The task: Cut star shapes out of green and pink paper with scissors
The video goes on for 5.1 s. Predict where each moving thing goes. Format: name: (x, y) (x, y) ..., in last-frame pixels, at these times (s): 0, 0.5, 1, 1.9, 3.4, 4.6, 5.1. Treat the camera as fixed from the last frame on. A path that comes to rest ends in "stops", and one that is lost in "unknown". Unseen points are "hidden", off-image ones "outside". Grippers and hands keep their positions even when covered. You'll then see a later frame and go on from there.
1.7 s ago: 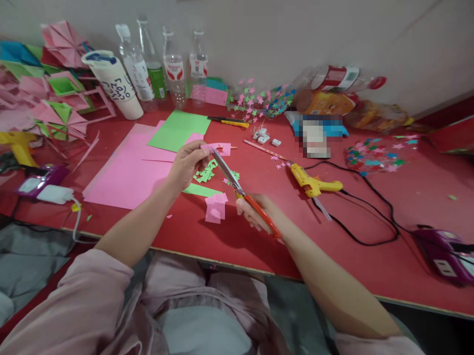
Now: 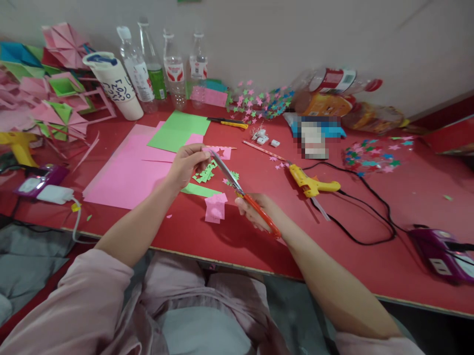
small pink paper strip: (217, 152) (216, 152) (220, 144) (222, 144) (210, 143) stops

